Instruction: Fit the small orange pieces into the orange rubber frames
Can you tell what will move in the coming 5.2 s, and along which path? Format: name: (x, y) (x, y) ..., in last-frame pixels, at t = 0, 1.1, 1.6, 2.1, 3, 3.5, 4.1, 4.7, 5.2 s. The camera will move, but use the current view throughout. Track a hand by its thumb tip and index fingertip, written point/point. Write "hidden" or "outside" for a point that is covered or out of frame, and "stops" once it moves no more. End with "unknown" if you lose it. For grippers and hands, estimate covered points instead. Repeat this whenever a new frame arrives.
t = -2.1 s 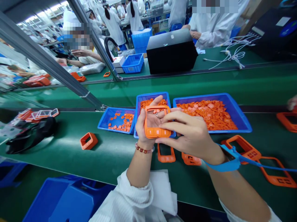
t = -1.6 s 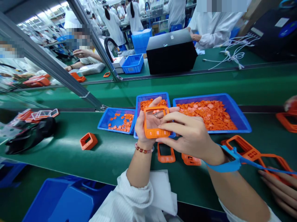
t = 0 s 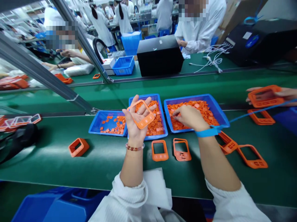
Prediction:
orange rubber frame: (141, 114) (150, 115) (159, 149) stops
small bunch of orange rubber frames: (181, 149) (181, 149) (181, 149) (178, 150) (143, 111) (131, 110) (132, 112) (146, 113) (133, 117)
left hand: (123, 105)/(138, 96) (137, 103)/(152, 102) (133, 103)/(146, 101) (136, 103)/(146, 103) (136, 103)/(141, 96) (123, 107)/(125, 103) (125, 107)/(130, 104) (140, 105)/(146, 107) (139, 106)/(143, 112)
right hand: (176, 117)/(173, 117) (160, 121)/(157, 118) (163, 157)/(162, 159) (187, 158)/(171, 142) (147, 118)/(146, 108) (152, 127)/(150, 129) (156, 119)/(151, 118) (150, 118)/(148, 119) (151, 122)/(144, 121)

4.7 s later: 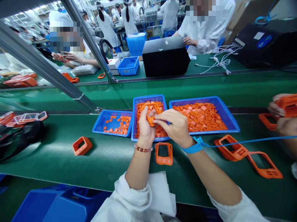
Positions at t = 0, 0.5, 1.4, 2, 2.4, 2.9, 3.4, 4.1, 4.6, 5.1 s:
small bunch of orange rubber frames: (152, 115) (139, 118) (143, 118) (146, 117) (148, 116) (148, 117) (146, 117) (146, 118) (143, 113) (149, 116)
left hand: (145, 106)/(151, 108) (144, 107)/(148, 113) (144, 109)/(150, 109) (140, 107)/(149, 104) (138, 107)/(150, 102) (136, 107)/(150, 103) (134, 106)/(147, 98) (135, 107)/(147, 102) (128, 108)/(140, 99) (133, 106)/(144, 103)
right hand: (155, 119)/(153, 121) (155, 124)/(149, 122) (153, 126)/(151, 125) (156, 124)/(155, 119) (154, 127)/(155, 120) (154, 127)/(154, 120) (158, 124)/(154, 136) (159, 126)/(154, 136) (166, 138)/(163, 141) (156, 124)/(162, 128)

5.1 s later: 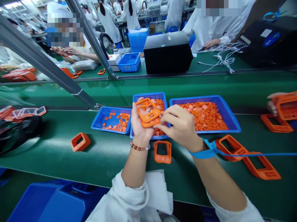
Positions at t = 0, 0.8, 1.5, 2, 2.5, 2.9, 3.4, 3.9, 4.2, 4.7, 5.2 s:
small bunch of orange rubber frames: (148, 113) (135, 112) (145, 112) (145, 116) (148, 117) (150, 118) stops
left hand: (133, 103)/(144, 100) (116, 106)/(128, 100) (130, 103)/(137, 100) (136, 108)/(143, 104) (138, 109)/(146, 106) (141, 108)/(149, 106) (137, 104)/(149, 99) (137, 105)/(152, 101) (136, 104)/(151, 101) (136, 105)/(148, 102) (135, 104)/(147, 101)
right hand: (156, 122)/(162, 126) (151, 128)/(148, 128) (157, 113)/(156, 113) unknown

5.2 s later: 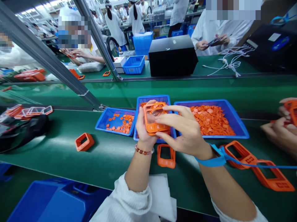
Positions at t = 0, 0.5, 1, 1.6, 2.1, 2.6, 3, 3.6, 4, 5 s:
small bunch of orange rubber frames: (156, 118) (150, 115) (151, 114) (145, 115) (145, 116) (155, 119) (154, 119) (153, 120) (158, 117) (155, 119)
left hand: (140, 106)/(153, 104) (134, 107)/(143, 99) (135, 107)/(145, 102) (128, 106)/(137, 104) (137, 106)/(140, 104) (148, 107)/(153, 106) (148, 106)/(153, 106) (149, 108)/(153, 108) (143, 105)/(158, 101) (139, 106)/(155, 102)
right hand: (160, 128)/(157, 126) (168, 151)/(166, 155) (158, 125)/(161, 123) (165, 126)/(162, 130) (163, 125)/(159, 124) (165, 121)/(160, 126) (158, 126)/(156, 124) (152, 130)/(154, 125) (156, 129)/(157, 116) (158, 128)/(153, 114)

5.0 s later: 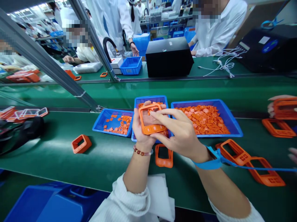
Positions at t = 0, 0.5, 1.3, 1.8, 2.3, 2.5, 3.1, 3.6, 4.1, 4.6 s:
small bunch of orange rubber frames: (152, 119) (152, 120) (158, 117) (163, 125) (170, 162) (163, 158) (163, 156) hidden hidden hidden
stack of orange rubber frames: (164, 157) (164, 157) (164, 157) (164, 157) (164, 157) (164, 157) (164, 157) (165, 152) (180, 159) (213, 161)
left hand: (136, 107)/(151, 103) (135, 108)/(151, 104) (141, 106)/(155, 101) (153, 107)/(160, 99) (131, 103)/(147, 95) (133, 103)/(149, 95) (135, 103)/(148, 97) (138, 104)/(145, 99) (147, 105)/(150, 102) (188, 102)/(187, 97)
right hand: (155, 129)/(150, 115) (156, 128)/(150, 116) (165, 126)/(159, 115) (166, 132)/(153, 113) (175, 167)/(159, 156) (171, 167)/(159, 156) (165, 177)/(158, 151) (161, 162)/(156, 162) (173, 170)/(173, 164) (206, 168)/(214, 160)

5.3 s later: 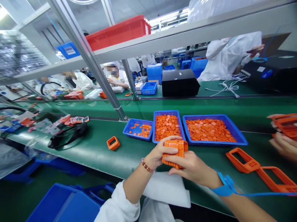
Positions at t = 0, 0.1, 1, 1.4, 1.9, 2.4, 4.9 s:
stack of orange rubber frames: (175, 153) (168, 153) (147, 164) (150, 161) (154, 154) (175, 119) (154, 99)
left hand: (178, 151)/(181, 139) (170, 150)/(172, 140) (144, 148)/(156, 148) (152, 148)/(157, 151) (156, 151)/(159, 144) (160, 142)/(164, 142) unknown
right hand: (169, 170)/(164, 161) (164, 167)/(159, 163) (150, 174)/(144, 178) (151, 172)/(144, 173) (155, 165)/(153, 170) (177, 128)/(168, 126) (156, 98)/(154, 92)

